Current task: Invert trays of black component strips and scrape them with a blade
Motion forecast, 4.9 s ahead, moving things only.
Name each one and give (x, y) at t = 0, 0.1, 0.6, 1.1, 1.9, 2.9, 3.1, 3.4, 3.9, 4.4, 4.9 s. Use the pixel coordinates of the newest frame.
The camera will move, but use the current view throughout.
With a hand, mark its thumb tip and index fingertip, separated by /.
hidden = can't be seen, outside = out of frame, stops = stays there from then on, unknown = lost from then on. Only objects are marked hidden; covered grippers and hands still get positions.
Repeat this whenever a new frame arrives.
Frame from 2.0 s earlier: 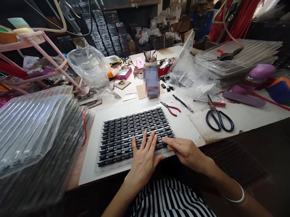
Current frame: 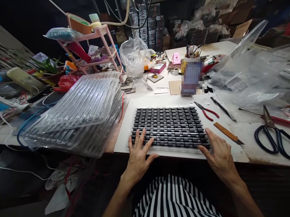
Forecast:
tray of black component strips: (169, 128) (169, 128) (169, 128) (169, 128) (170, 134) (169, 133) (169, 132) (169, 132) (169, 131) stops
left hand: (155, 152)/(153, 137) (150, 149)/(147, 133) (143, 146)/(133, 130) (144, 148)/(140, 132) (140, 157)/(132, 140) (135, 153)/(131, 140) (135, 152)/(131, 139) (135, 152)/(130, 139) (134, 149)/(130, 137) (133, 147)/(129, 135) (135, 148)/(130, 135)
right hand: (200, 146)/(206, 129) (205, 144)/(208, 128) (211, 136)/(211, 127) (209, 137)/(209, 129) (201, 162)/(211, 142) (204, 157)/(215, 140) (206, 156)/(218, 139) (206, 156)/(222, 136) (206, 154)/(221, 134) (206, 151)/(213, 134) (207, 151)/(211, 136)

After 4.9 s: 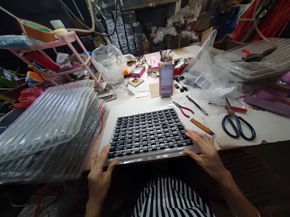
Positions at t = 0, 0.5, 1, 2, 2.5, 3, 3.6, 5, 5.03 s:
clear ribbed plastic tray: (49, 116) (49, 116) (49, 116) (36, 123) (143, 125) (146, 128) (145, 128) (150, 129) (149, 128)
left hand: (116, 160)/(108, 148) (119, 159)/(111, 146) (115, 156)/(108, 141) (64, 134)/(58, 124) (102, 141)/(101, 135) (112, 131)/(112, 125) (115, 128)/(114, 122) (117, 127)/(117, 121) (117, 127)/(117, 121)
right hand: (184, 148)/(185, 134) (185, 149)/(185, 133) (182, 149)/(182, 131) (187, 126)/(184, 120) (181, 122)/(177, 113) (175, 116)/(174, 111) (178, 108)/(175, 109) (172, 112)/(170, 106) (172, 112)/(170, 106)

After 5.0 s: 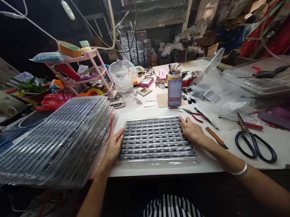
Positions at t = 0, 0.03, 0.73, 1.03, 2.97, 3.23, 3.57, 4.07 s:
tray of black component strips: (156, 140) (156, 139) (155, 140) (155, 139) outside outside (277, 214) (273, 208)
clear ribbed plastic tray: (156, 139) (156, 138) (157, 134) (156, 135) outside outside (279, 213) (274, 207)
left hand: (126, 134)/(126, 128) (126, 134)/(126, 128) (121, 133)/(121, 127) (121, 133)/(121, 127) outside/(226, 200) outside/(244, 206) (248, 209)/(240, 203) (243, 204)/(240, 205)
right hand: (181, 123)/(179, 117) (181, 123)/(178, 117) (174, 124)/(172, 118) unknown

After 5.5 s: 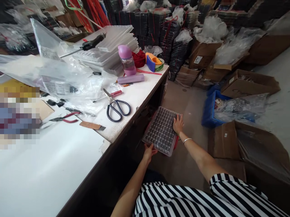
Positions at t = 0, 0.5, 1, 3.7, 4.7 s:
tray of black component strips: (162, 130) (158, 149) hidden hidden hidden
clear ribbed plastic tray: (162, 128) (158, 148) hidden hidden hidden
left hand: (153, 143)/(154, 143) (117, 203)/(121, 195) unknown

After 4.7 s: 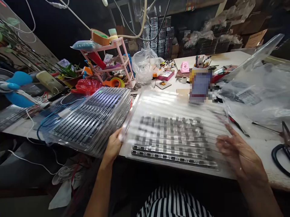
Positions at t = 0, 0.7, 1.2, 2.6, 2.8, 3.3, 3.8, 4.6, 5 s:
clear ribbed plastic tray: (174, 125) (223, 113) (221, 114) (220, 108) (217, 106) (219, 103) (265, 83) (265, 87) (207, 115)
left hand: (125, 128)/(129, 126) (148, 117)/(148, 117) (149, 115)/(150, 117) (181, 120)/(177, 122) (179, 119)/(178, 121) (192, 119)/(191, 122) (202, 126)/(199, 127) (193, 118)/(192, 117) (131, 133)/(131, 132)
right hand: (228, 138)/(226, 126) (249, 147)/(247, 145) (249, 147)/(248, 147) (255, 146)/(253, 145) (253, 146)/(250, 142) (255, 146)/(254, 145) (258, 149)/(255, 139) (260, 148)/(255, 141) (250, 149)/(245, 140)

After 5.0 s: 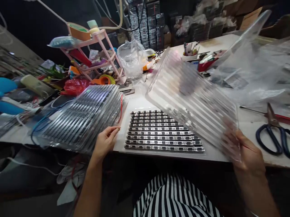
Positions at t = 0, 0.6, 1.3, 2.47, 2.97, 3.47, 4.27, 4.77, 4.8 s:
tray of black component strips: (161, 131) (161, 131) (159, 131) (164, 151) (156, 104) (162, 127) (160, 124) (163, 123) (163, 123)
clear ribbed plastic tray: (195, 104) (160, 128) (159, 129) (164, 149) (156, 102) (162, 130) (160, 127) (163, 127) (163, 127)
clear ribbed plastic tray: (161, 133) (161, 133) (159, 133) (165, 153) (156, 106) (162, 126) (160, 121) (77, 95) (78, 100)
left hand: (120, 129)/(121, 128) (116, 130)/(121, 126) (130, 132)/(130, 122) (122, 153)/(124, 143) unknown
right hand: (233, 132)/(229, 124) (192, 129)/(193, 117) (196, 122)/(193, 114) (213, 160)/(201, 144) (204, 98)/(201, 100) (188, 108)/(193, 118) (191, 126)/(189, 116) (201, 122)/(200, 112) (200, 123)/(199, 114)

